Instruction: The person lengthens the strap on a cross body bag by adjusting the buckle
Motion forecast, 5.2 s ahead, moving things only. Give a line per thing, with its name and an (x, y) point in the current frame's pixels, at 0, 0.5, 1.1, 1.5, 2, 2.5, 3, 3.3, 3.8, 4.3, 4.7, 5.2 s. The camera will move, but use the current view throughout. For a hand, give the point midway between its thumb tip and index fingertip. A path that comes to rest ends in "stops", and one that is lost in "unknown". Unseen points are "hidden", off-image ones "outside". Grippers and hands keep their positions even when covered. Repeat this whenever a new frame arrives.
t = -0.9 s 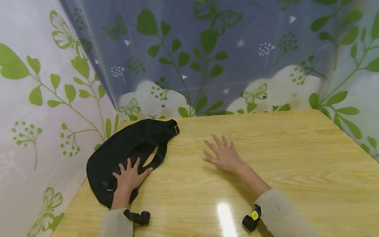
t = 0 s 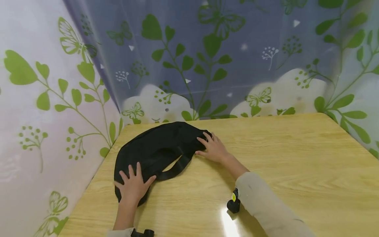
black crossbody bag with strap: (154, 149) (155, 149) (172, 144) (185, 142) (194, 141) (206, 139) (218, 139) (225, 139) (228, 138) stops
left hand: (151, 167) (152, 173) (161, 168) (171, 164) (177, 161) unknown
right hand: (196, 143) (201, 145) (213, 148) (225, 143) (234, 145) (245, 147) (258, 149) (264, 149) (267, 149) (253, 153) (233, 157) (234, 158)

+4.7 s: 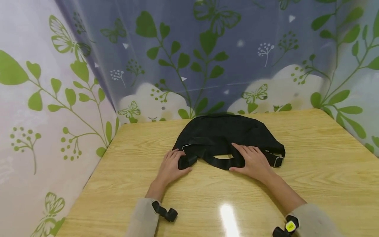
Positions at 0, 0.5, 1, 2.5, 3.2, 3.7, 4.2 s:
left hand: (189, 159) (189, 161) (188, 162) (197, 171) (198, 169) (198, 173) (190, 178)
right hand: (230, 155) (231, 155) (257, 158) (271, 156) (268, 151) (271, 144) (271, 143)

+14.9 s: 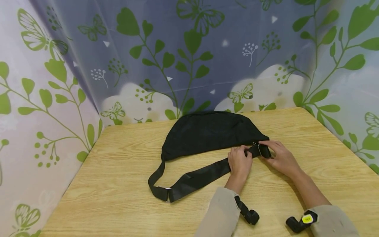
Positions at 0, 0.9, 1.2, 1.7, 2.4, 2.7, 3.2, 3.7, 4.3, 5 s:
left hand: (246, 147) (247, 147) (249, 147) (246, 148) (250, 147) (249, 147) (251, 147) (253, 148) stops

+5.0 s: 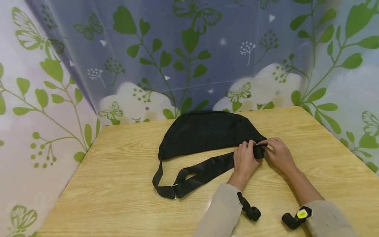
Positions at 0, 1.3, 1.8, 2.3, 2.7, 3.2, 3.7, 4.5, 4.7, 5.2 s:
left hand: (253, 148) (248, 151) (248, 151) (248, 151) (248, 151) (248, 151) (248, 149) (243, 147) stops
right hand: (258, 145) (254, 146) (253, 146) (253, 149) (256, 147) (253, 147) (254, 146) (257, 144) (254, 144) (248, 149)

